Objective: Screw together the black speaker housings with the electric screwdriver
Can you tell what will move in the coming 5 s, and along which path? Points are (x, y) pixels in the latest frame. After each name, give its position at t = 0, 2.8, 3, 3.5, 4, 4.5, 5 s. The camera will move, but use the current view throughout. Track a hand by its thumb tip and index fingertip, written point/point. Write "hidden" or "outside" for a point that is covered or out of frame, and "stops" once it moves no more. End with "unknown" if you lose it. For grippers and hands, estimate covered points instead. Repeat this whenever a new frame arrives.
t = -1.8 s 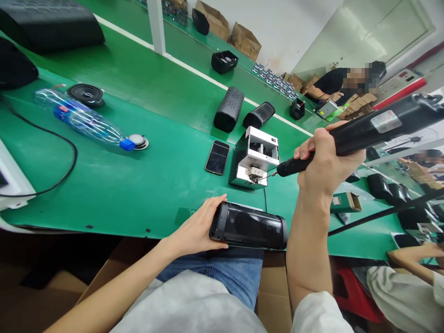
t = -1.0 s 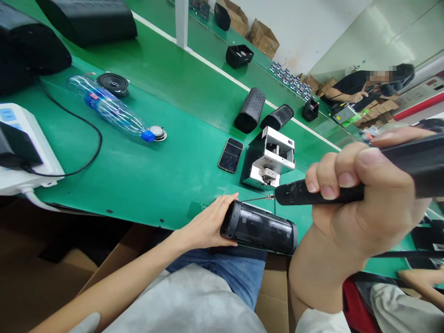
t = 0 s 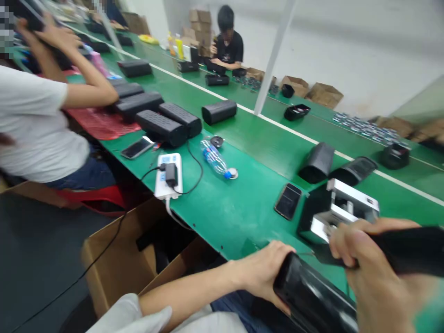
black electric screwdriver: (406, 252) hidden outside outside outside hidden outside
black speaker housing with glossy grille: (319, 298) (324, 307) (322, 304) (319, 300) (320, 301) (317, 301) (315, 303)
left hand: (288, 330)/(295, 254) (291, 324)/(296, 258) (281, 306)/(294, 254) (280, 302)/(295, 254) (282, 301)/(295, 253) (282, 299)/(295, 253) (278, 299)/(294, 252)

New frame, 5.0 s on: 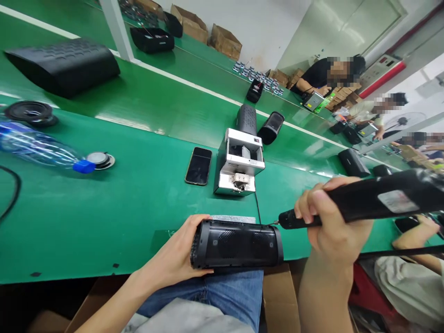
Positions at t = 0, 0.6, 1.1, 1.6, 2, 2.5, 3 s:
black electric screwdriver: (354, 202) (347, 219) outside (332, 140) (365, 159) outside (371, 218)
left hand: (210, 265)/(213, 218) (212, 273)/(213, 220) (210, 264)/(211, 217) (209, 264)/(211, 217) (210, 262)/(212, 217) (209, 257)/(209, 217) (201, 256)/(205, 216)
right hand: (318, 190)/(338, 192) (309, 204)/(332, 205) (382, 161)/(420, 166) (296, 125)/(307, 132) (316, 142)/(333, 148) (393, 193)/(421, 196) (331, 202)/(345, 208)

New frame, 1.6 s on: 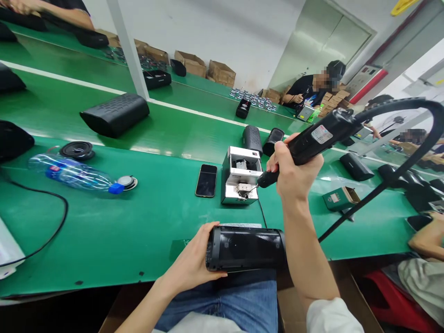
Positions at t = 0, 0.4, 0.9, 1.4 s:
black electric screwdriver: (302, 150) (323, 161) (391, 198) (347, 207)
left hand: (221, 271)/(220, 225) (222, 269)/(220, 225) (220, 264)/(218, 225) (213, 265)/(214, 225)
right hand: (276, 142)/(285, 146) (290, 153)/(303, 156) (351, 184)/(369, 183) (317, 198)/(327, 201)

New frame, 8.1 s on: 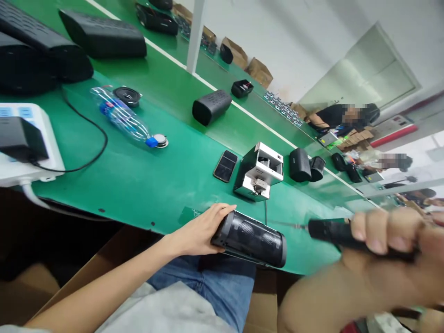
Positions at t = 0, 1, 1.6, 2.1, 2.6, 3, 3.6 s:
black electric screwdriver: (395, 240) (432, 290) (399, 314) (365, 288) outside (350, 169) (382, 189)
right hand: (393, 205)/(421, 210) (414, 257)/outside (355, 276)/(385, 286) (336, 268)/(350, 282) outside (332, 151)/(335, 158) (348, 170)/(357, 177)

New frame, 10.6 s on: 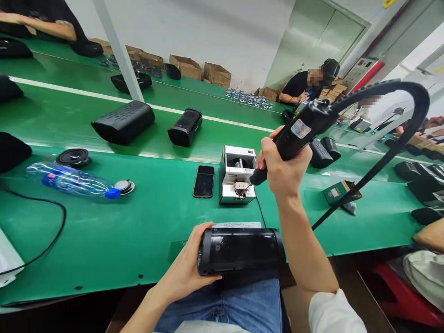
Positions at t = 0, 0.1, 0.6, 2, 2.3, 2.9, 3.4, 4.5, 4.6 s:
black electric screwdriver: (290, 142) (290, 140) (302, 154) (223, 191) (277, 187) (292, 145) (309, 164) (280, 148) (281, 148)
black speaker housing with glossy grille: (241, 251) (241, 250) (242, 249) (227, 236) (245, 255) (242, 249) stops
left hand: (214, 271)/(211, 225) (214, 271)/(211, 225) (220, 275)/(210, 221) (232, 281)/(222, 225) (227, 283)/(217, 226) (219, 274)/(214, 225) stops
right hand: (262, 136)/(271, 140) (262, 135)/(271, 140) (267, 144)/(284, 144) (191, 202)/(207, 195) (237, 178)/(251, 159) (264, 139)/(276, 142) (279, 156)/(292, 155) (258, 143)/(267, 146) (260, 143)/(270, 146)

